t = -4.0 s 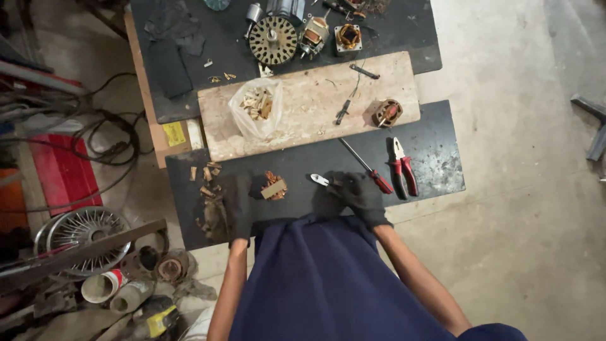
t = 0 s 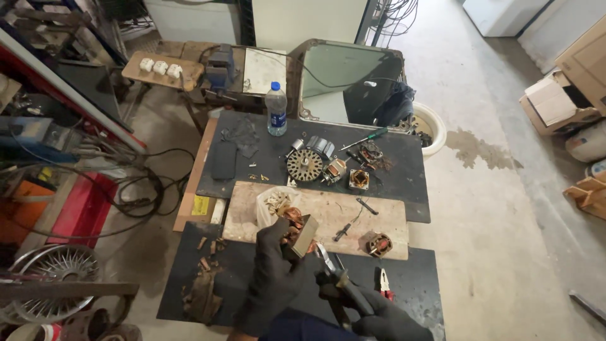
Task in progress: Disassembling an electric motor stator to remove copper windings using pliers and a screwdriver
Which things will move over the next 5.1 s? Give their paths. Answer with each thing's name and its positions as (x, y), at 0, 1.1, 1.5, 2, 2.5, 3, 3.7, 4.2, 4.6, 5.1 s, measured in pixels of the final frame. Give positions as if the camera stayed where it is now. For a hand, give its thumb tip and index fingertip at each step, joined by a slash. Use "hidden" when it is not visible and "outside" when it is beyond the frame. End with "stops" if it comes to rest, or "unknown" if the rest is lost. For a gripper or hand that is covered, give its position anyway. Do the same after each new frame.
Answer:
square motor stator with loose copper windings: (298, 233) (292, 230) (287, 236) (278, 223) (268, 233) (266, 272) (279, 271) (282, 277) (287, 278) (282, 274)
dark-handled diagonal cutters: (336, 274) (324, 261) (319, 269) (308, 254) (300, 267) (313, 316) (315, 330) (323, 334) (327, 330) (318, 320)
left hand: (301, 253)/(284, 221) (294, 249)/(277, 214) (298, 251)/(274, 225) (266, 220)/(260, 211) (272, 248)/(256, 226) (258, 279)/(251, 245) (288, 297)/(266, 248) (288, 299)/(270, 255) (275, 296)/(274, 255) (279, 289)/(264, 256)
right hand: (348, 328)/(329, 290) (340, 296)/(316, 273) (335, 308)/(312, 280) (315, 264)/(309, 265) (301, 277)/(300, 262) outside/(296, 313) outside outside outside outside

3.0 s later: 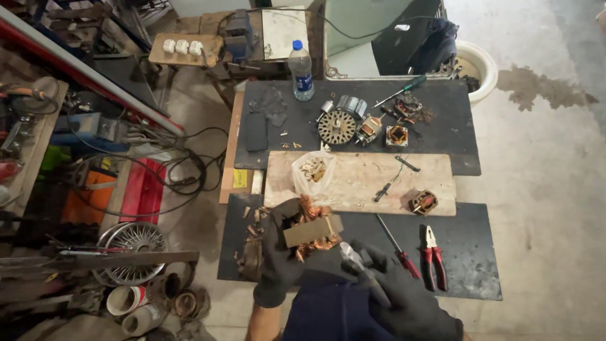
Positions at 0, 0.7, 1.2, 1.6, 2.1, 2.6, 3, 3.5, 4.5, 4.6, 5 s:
square motor stator with loose copper windings: (312, 230) (324, 228) (328, 233) (333, 233) (327, 231) (331, 238) (328, 237) (321, 241) (322, 249) (326, 249) (329, 244)
dark-handled diagonal cutters: (362, 269) (365, 281) (374, 284) (378, 279) (368, 272) (371, 277) (367, 268) (379, 268) (371, 278) (375, 277) (374, 271)
left hand: (304, 237)/(294, 206) (336, 252)/(309, 207) (336, 253)/(314, 213) (323, 251)/(318, 213) (326, 245)/(308, 215) (322, 252)/(312, 225) (332, 257)/(299, 225) (321, 262)/(301, 225) (321, 266)/(310, 240) (328, 266)/(311, 237) (328, 262)/(309, 229)
right hand: (375, 294)/(345, 266) (385, 329)/(368, 315) (399, 332)/(366, 308) (405, 323)/(371, 308) (388, 307)/(381, 298) (378, 304)/(367, 293) (369, 276)/(371, 271) (380, 279)/(379, 258) (406, 321)/(367, 278) (413, 319)/(373, 282) (404, 293)/(370, 262)

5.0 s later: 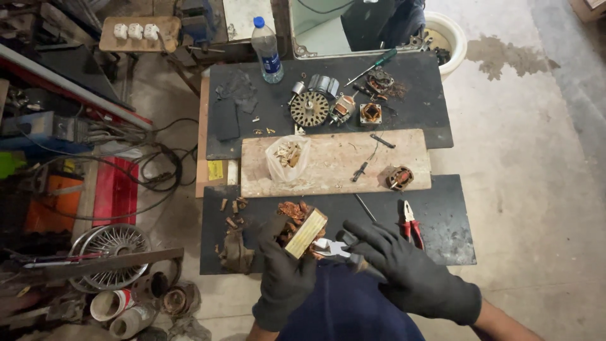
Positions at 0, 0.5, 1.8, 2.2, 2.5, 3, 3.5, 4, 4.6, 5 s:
square motor stator with loose copper windings: (303, 231) (306, 214) (249, 247) (245, 239) (268, 230) (313, 229) (320, 247) (310, 266) (289, 224) (281, 209)
dark-handled diagonal cutters: (350, 253) (347, 223) (244, 281) (212, 281) (249, 266) (344, 262) (350, 285) (325, 305) (306, 247) (299, 230)
left hand: (304, 250)/(281, 219) (318, 241)/(274, 216) (255, 266)/(226, 238) (261, 257)/(223, 235) (282, 256)/(245, 230) (265, 223)/(292, 221) (341, 280)/(309, 222) (329, 304)/(302, 228) (308, 245)/(282, 210) (280, 220)/(279, 205)
right hand: (380, 272)/(345, 246) (379, 259)/(347, 240) (313, 293)/(286, 264) (293, 270)/(288, 267) (309, 268)/(299, 261) (353, 292)/(375, 285) (375, 265)/(359, 260) (376, 303)/(375, 300) (345, 272)/(339, 258) (343, 268)/(333, 253)

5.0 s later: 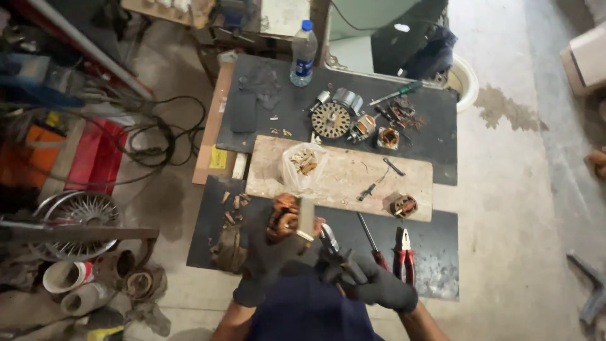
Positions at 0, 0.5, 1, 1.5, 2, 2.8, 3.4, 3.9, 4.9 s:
square motor stator with loose copper windings: (295, 219) (275, 213) (267, 224) (292, 223) (312, 247) (328, 248) (328, 219) (324, 219) (319, 225)
dark-handled diagonal cutters: (338, 254) (338, 236) (338, 248) stops
red-handled combination pliers: (405, 255) (405, 255) (399, 250) (417, 249) (381, 272) (386, 272) (378, 237) (375, 239) (374, 250)
left hand: (293, 230)/(293, 213) (250, 203)/(273, 197) (249, 221)/(284, 212) (282, 236)/(281, 212) (315, 252)/(307, 223) (340, 275)/(321, 238) (344, 231)/(325, 213) (337, 230)/(327, 216) (338, 244)/(316, 213)
right hand: (347, 290)/(338, 273) (332, 240)/(335, 237) (384, 255)/(398, 261) (400, 273)/(400, 252) (386, 288)/(365, 263) (377, 283)/(374, 270) (378, 255)/(377, 234) (372, 251)/(366, 251) (372, 265)/(370, 255)

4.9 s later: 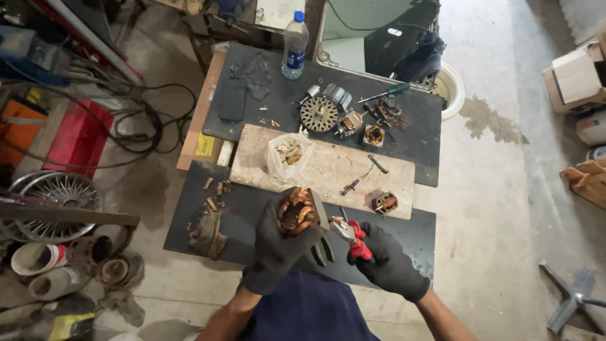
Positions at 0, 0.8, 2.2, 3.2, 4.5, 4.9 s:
square motor stator with loose copper windings: (302, 212) (305, 207) (280, 224) (274, 236) hidden (279, 235)
red-handled combination pliers: (354, 239) (346, 238) (356, 271) (399, 249) (399, 254) (399, 254)
green-handled screwdriver: (385, 93) (385, 93) (385, 93) (385, 93) (392, 93) (394, 125)
left hand: (320, 231)/(300, 200) (307, 208)/(307, 196) (291, 237)/(280, 226) (286, 245)/(264, 220) outside (237, 275)/(226, 274)
right hand: (352, 254)/(351, 244) (353, 277)/(347, 275) (364, 297)/(349, 277) (394, 254)/(397, 246) (403, 70)/(406, 77) (400, 113)/(398, 119)

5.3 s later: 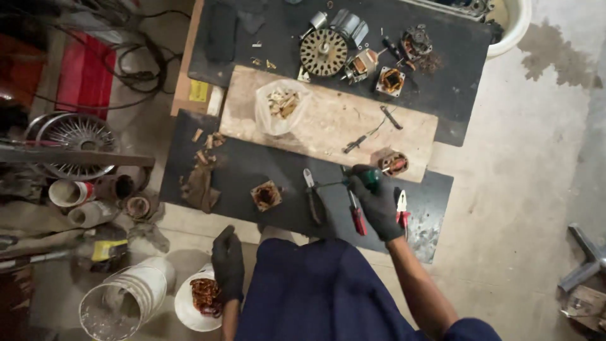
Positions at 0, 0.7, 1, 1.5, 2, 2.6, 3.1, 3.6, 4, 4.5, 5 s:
square motor stator with loose copper windings: (266, 195) (259, 200) (265, 199) (263, 196) (210, 141) (202, 108) (199, 124) (247, 207) (219, 220) stops
green-handled screwdriver: (352, 181) (286, 220) (310, 247) (323, 242) (318, 237) (268, 214) (283, 208) (292, 236) (224, 280) (196, 270) (194, 269)
left hand: (233, 237)/(230, 228) (257, 201)/(255, 181) (261, 206)/(258, 197) (262, 209)/(263, 182) (210, 135)/(198, 139) (217, 113)/(195, 111) (214, 128)/(195, 118) (246, 217)/(258, 193) (209, 227)/(237, 217) (203, 229)/(227, 216) (207, 225)/(237, 216)
right hand: (352, 176)/(353, 171) (288, 217)/(296, 207) (315, 242)/(323, 236) (325, 241)/(334, 234) (326, 237)/(333, 231) (280, 220)/(287, 215) (292, 212)/(299, 207) (297, 235)/(309, 232) (236, 279)/(242, 284) (199, 265)/(211, 266) (196, 263)/(209, 264)

